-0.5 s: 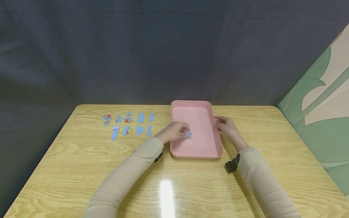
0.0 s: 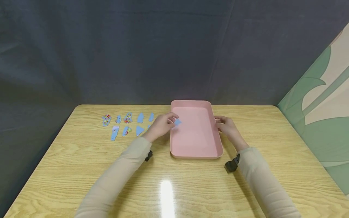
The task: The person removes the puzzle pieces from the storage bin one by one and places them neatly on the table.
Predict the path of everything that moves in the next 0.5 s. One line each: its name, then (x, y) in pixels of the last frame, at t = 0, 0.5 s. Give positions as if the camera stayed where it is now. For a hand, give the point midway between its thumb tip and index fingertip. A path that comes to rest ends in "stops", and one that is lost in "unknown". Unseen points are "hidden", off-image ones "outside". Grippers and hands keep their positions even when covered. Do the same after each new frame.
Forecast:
light blue puzzle piece: (177, 123) (154, 122)
left hand: (181, 121) (158, 120)

